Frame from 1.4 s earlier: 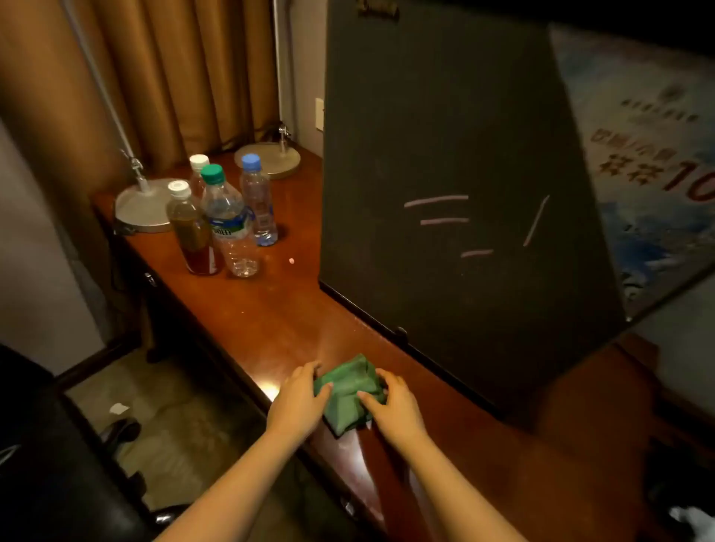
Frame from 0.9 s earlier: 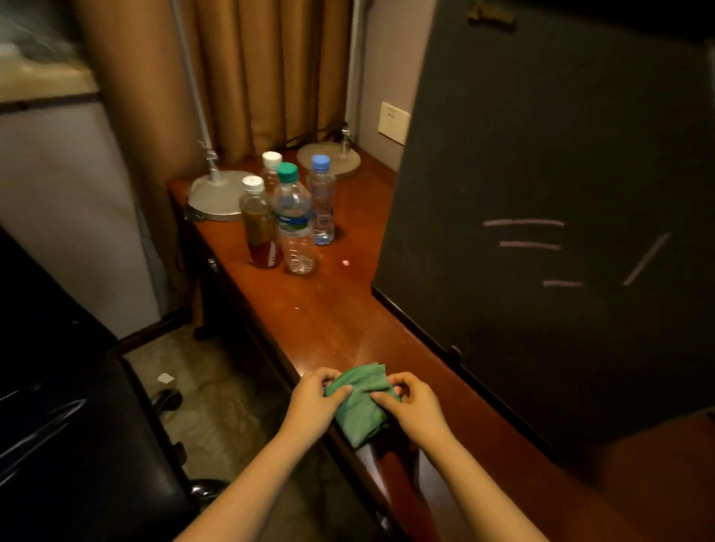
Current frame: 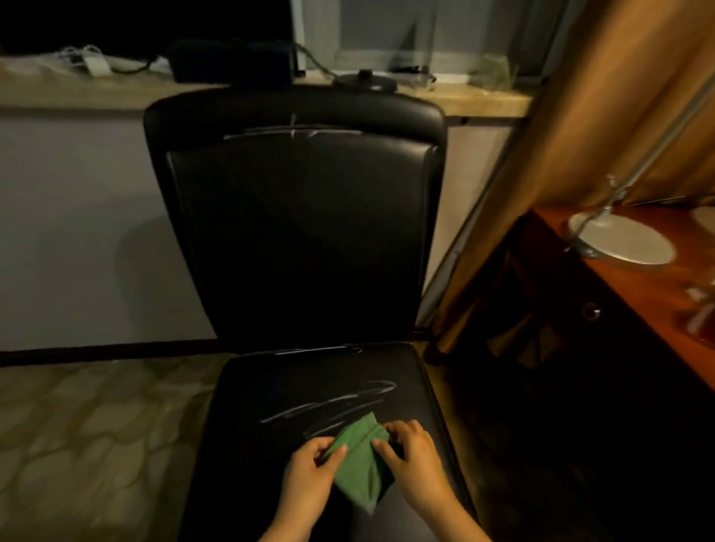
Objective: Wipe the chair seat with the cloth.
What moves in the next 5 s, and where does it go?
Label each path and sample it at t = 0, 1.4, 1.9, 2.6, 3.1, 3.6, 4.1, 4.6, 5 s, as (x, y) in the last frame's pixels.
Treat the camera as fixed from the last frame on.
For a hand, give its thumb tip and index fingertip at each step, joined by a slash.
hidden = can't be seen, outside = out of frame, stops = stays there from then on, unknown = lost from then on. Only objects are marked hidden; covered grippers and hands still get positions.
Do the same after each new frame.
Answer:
green cloth: (360, 462) (334, 400) (287, 423) (375, 373) (346, 349) (343, 346) (289, 355) (266, 362) (384, 350)
left hand: (347, 448)/(342, 444) (263, 439)/(245, 425) (244, 430)/(232, 423) (271, 414)/(261, 399) (297, 375)/(291, 364) (270, 388)/(264, 377) (283, 403)/(271, 390) (283, 403)/(272, 391) (290, 409)/(274, 391)
right hand: (371, 434)/(376, 424) (326, 417)/(324, 397) (284, 446)/(275, 426) (362, 381)/(374, 364) (335, 345)/(341, 345) (337, 345)/(347, 348) (287, 355)/(295, 352) (262, 359)/(266, 349) (378, 349)/(386, 346)

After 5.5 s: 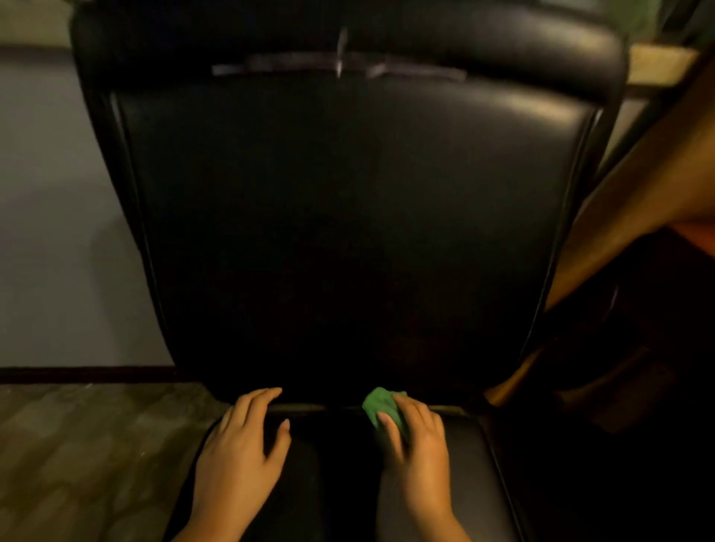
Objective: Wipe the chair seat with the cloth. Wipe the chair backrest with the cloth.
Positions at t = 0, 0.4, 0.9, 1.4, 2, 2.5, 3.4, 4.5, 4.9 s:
green cloth: (387, 411) (540, 97) (205, 59) (315, 54) (480, 65) (586, 84) (506, 74) (449, 44) (582, 60)
left hand: (291, 420)/(284, 390) (287, 233)/(244, 162) (261, 206)/(251, 196) (317, 200)/(291, 158) (335, 189)/(294, 141) (339, 173)/(292, 139) (332, 166)/(277, 110) (358, 162)/(315, 110) (419, 137)/(348, 99)
right hand: (377, 411)/(384, 393) (554, 57)/(562, 76) (159, 73)/(175, 68) (295, 64)/(313, 64) (449, 78)/(466, 68) (550, 102)/(575, 72) (479, 91)/(498, 67) (432, 29)/(445, 26) (580, 20)/(585, 25)

